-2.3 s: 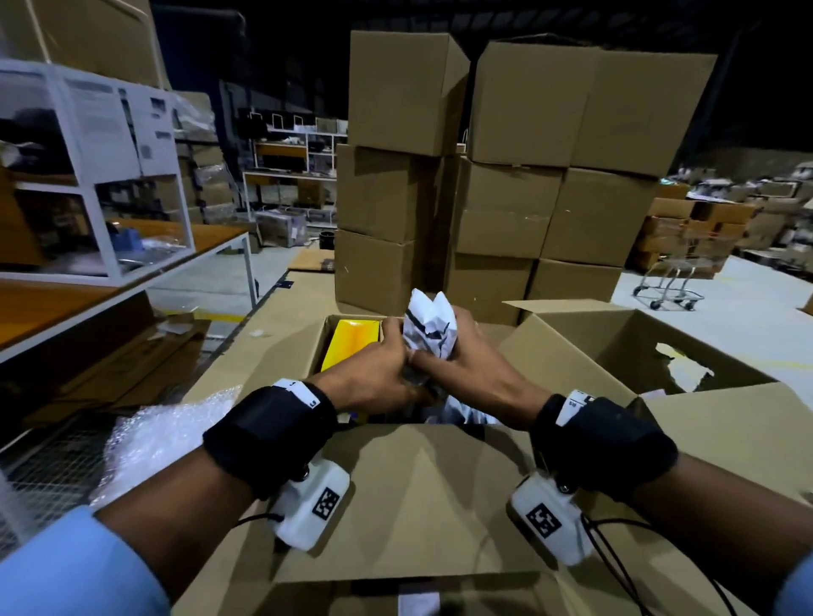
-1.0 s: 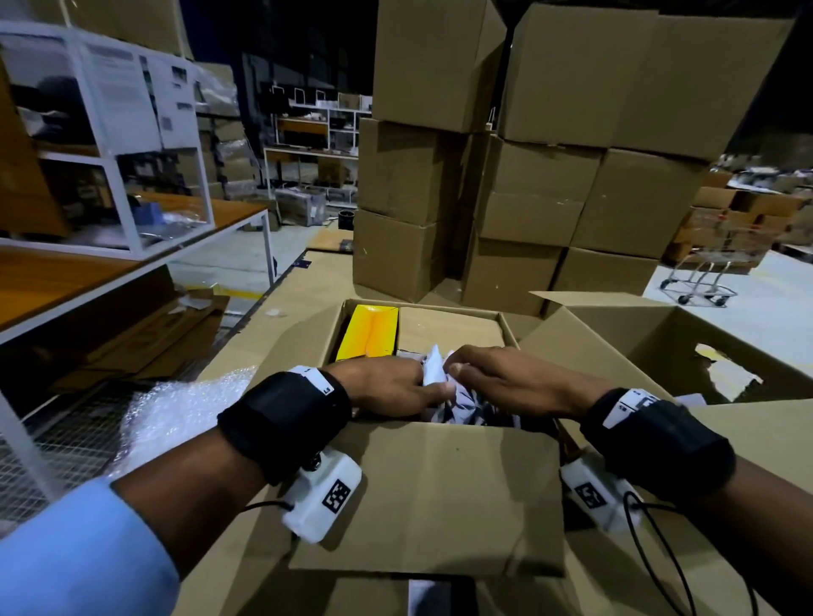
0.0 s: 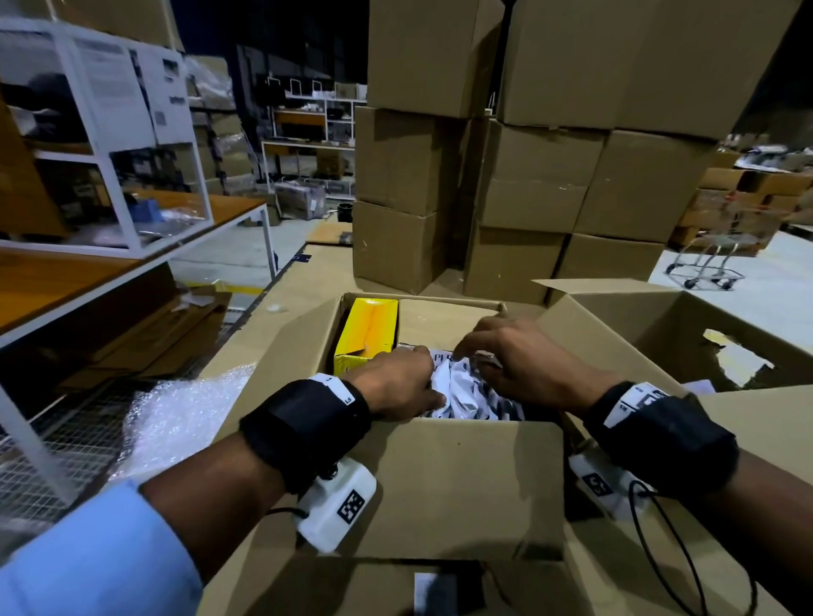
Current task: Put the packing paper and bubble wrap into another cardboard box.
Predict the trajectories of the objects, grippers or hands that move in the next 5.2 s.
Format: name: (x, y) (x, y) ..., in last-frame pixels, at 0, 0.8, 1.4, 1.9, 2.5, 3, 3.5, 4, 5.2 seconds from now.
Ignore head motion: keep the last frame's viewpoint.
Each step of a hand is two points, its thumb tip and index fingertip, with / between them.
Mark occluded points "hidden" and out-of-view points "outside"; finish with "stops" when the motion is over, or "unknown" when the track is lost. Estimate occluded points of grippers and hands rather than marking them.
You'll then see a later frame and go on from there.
bunch of white packing paper: (455, 389) (461, 387) (472, 390) stops
bunch of white packing paper: hidden hidden hidden hidden hidden (802, 401) (802, 401) (739, 397) (781, 406)
left hand: (442, 394)/(424, 378) (466, 385)/(426, 414) (485, 390)/(459, 333) (598, 321)/(581, 236) (775, 368)/(710, 335) (783, 395)/(700, 375) (779, 426)/(710, 402) (777, 427)/(707, 405) (765, 417)/(699, 402)
right hand: (481, 359)/(450, 357) (490, 374)/(435, 358) (487, 355)/(455, 322) (597, 285)/(576, 244) (754, 313)/(729, 303) (705, 333)/(679, 327) (680, 403)/(666, 396) (687, 386)/(681, 384) (744, 363)/(726, 366)

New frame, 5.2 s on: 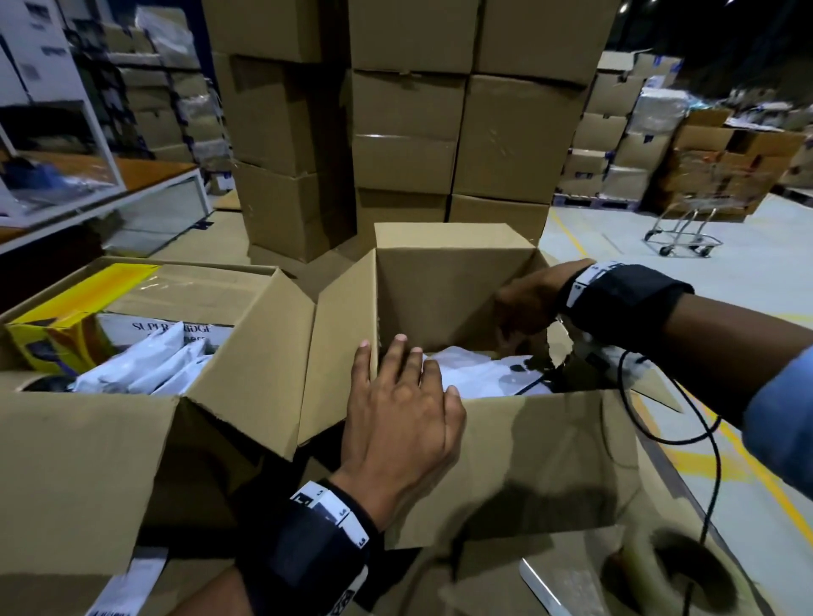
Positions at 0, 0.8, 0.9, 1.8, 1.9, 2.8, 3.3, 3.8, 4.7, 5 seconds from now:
bunch of white packing paper: (485, 376) (458, 376) (461, 371) (479, 384) (477, 378) (492, 269) (497, 226) (496, 230) (518, 237) (522, 231)
left hand: (448, 389)/(423, 372) (449, 398)/(425, 381) (450, 389)/(427, 375) (452, 397)/(428, 382) (450, 392)/(428, 381) (454, 335)/(418, 271) (477, 254)/(409, 212) (519, 227)/(414, 182) (491, 248)/(460, 186) (487, 267)/(479, 189)
right hand: (511, 331)/(505, 334) (469, 386)/(479, 365) (460, 382)/(474, 357) (473, 401)/(492, 386) (461, 384)/(478, 366) (519, 267)/(514, 230) (524, 245)/(525, 204) (510, 278)/(517, 235) (517, 217)/(509, 203) (519, 203)/(518, 189)

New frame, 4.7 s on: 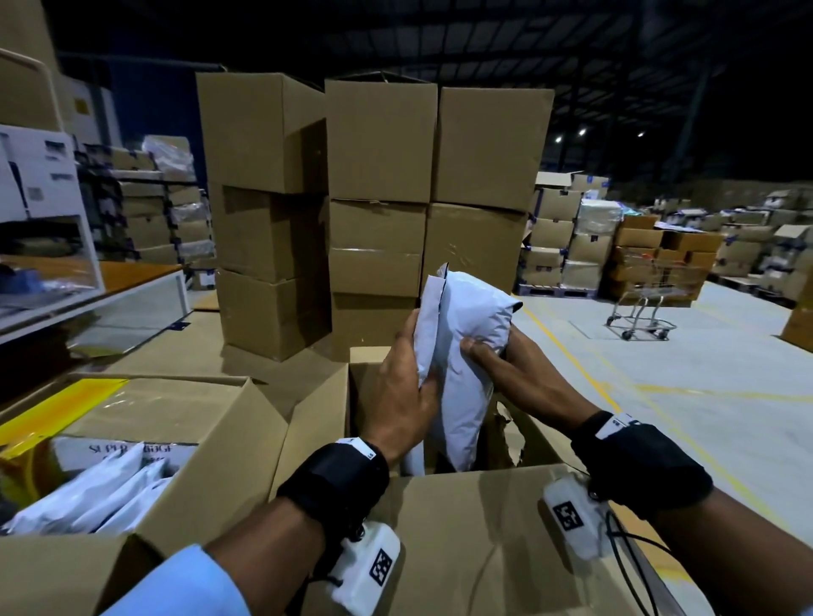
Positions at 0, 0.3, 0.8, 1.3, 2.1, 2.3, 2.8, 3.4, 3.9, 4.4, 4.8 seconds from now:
bunch of white packing paper: (460, 362) (463, 356) (459, 353) (456, 354) (454, 349) (455, 349) (442, 355) (428, 297) (356, 279) (234, 267) (59, 290)
left hand: (446, 362)/(416, 308) (443, 379)/(431, 313) (470, 394)/(440, 331) (461, 376)/(418, 319) (466, 398)/(427, 330) (479, 401)/(433, 326) (445, 360)/(382, 282) (429, 337)/(388, 297) (366, 369)/(319, 288) (215, 354)/(188, 259) outside/(21, 285)
right hand: (464, 337)/(460, 321) (465, 325)/(466, 309) (457, 323)/(459, 314) (460, 336)/(467, 315) (428, 357)/(462, 317) (441, 346)/(464, 307) (463, 346)/(459, 308) (446, 310)/(462, 299) (304, 326)/(321, 296) (151, 284)/(211, 281) (42, 272)/(34, 275)

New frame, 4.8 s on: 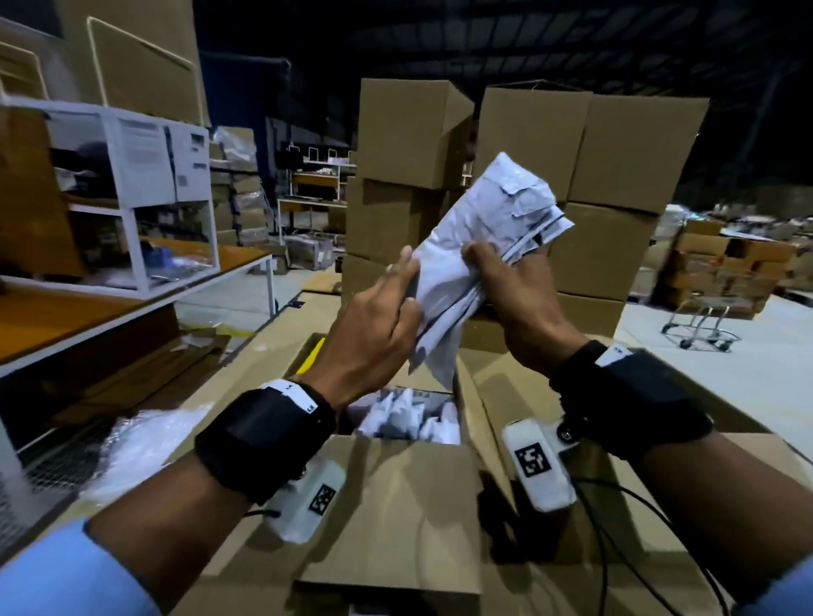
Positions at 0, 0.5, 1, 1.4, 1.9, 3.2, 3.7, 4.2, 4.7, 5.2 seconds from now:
bunch of white packing paper: (473, 260) (369, 329) (386, 344) (394, 352) (366, 355) (351, 357) (355, 357) (351, 363) (349, 369) (350, 371)
left hand: (408, 299)/(414, 256) (295, 344)/(314, 332) (323, 373)/(321, 375) (324, 396)/(334, 398) (316, 379)/(337, 373) (334, 399)/(340, 354) (343, 397)/(346, 353) (312, 386)/(327, 372) (313, 395)/(318, 395) (316, 396)/(321, 396)
right hand: (464, 247)/(460, 249) (385, 308)/(378, 304) (402, 336)/(404, 323) (408, 337)/(416, 320) (366, 342)/(374, 356) (322, 379)/(354, 348) (322, 356)/(378, 302) (337, 356)/(366, 318) (336, 372)/(363, 331) (341, 366)/(365, 339)

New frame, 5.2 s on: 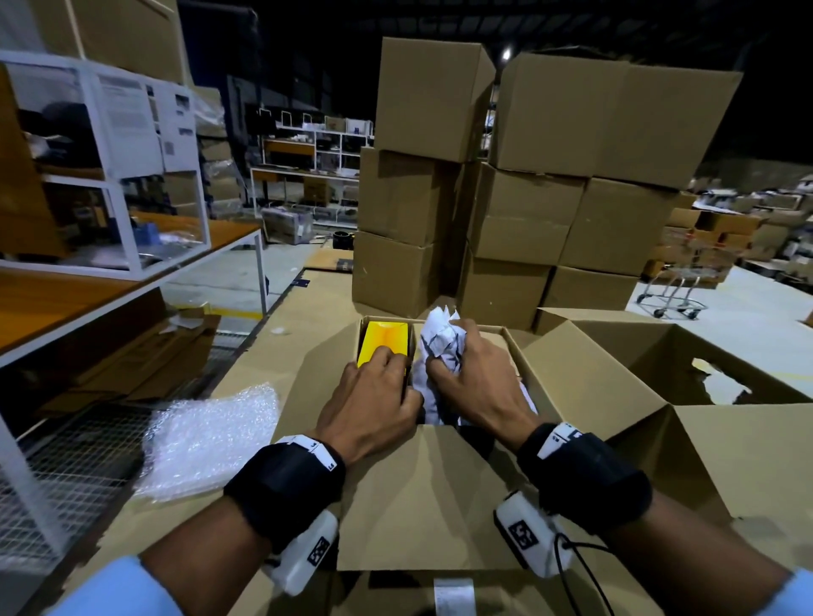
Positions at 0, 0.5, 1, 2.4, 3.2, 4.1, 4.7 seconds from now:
left hand: (409, 386)/(406, 384) (450, 398)/(422, 350) (437, 383)/(401, 370) (432, 379)/(399, 357) (423, 374)/(395, 344) (424, 380)/(398, 341) (433, 388)/(408, 342)
right hand: (431, 354)/(447, 325) (424, 365)/(432, 345) (481, 373)/(454, 360) (477, 415)/(438, 416) (478, 408)/(451, 424) (481, 412)/(448, 425) (507, 354)/(471, 376)

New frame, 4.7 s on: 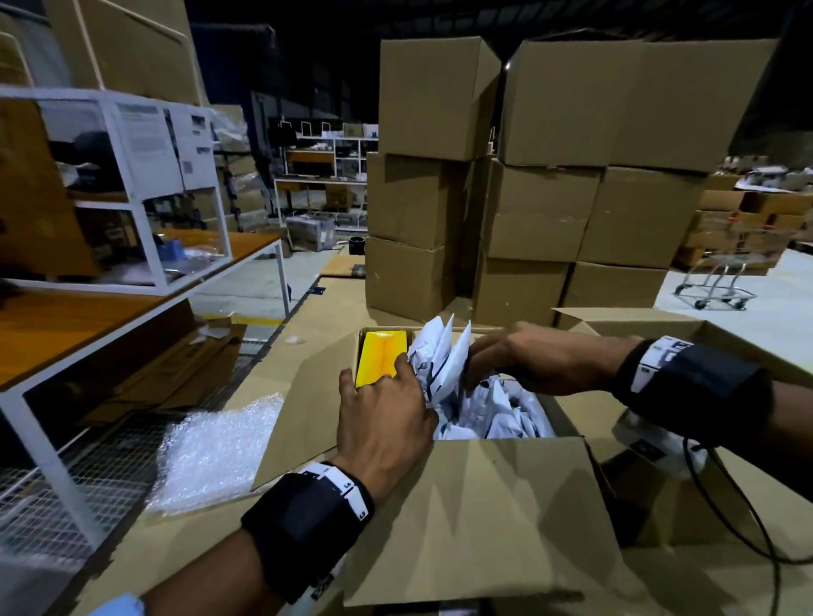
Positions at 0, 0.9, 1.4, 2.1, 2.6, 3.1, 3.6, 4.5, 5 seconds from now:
bunch of white packing paper: (440, 371) (457, 407) (449, 412) (442, 426) (453, 411) (445, 407) (451, 405) (438, 412) (452, 410)
left hand: (426, 403)/(400, 354) (481, 447)/(415, 372) (416, 419)/(393, 368) (423, 419)/(403, 380) (459, 440)/(443, 375) (459, 446)/(447, 393) (476, 469)/(465, 406) (441, 471)/(420, 397) (444, 471)/(431, 423)
right hand: (503, 365)/(465, 390) (495, 396)/(436, 378) (471, 365)/(421, 388) (459, 415)/(411, 399) (477, 412)/(450, 380) (470, 419)/(462, 410) (481, 412)/(465, 403) (493, 404)/(424, 412) (500, 391)/(451, 389)

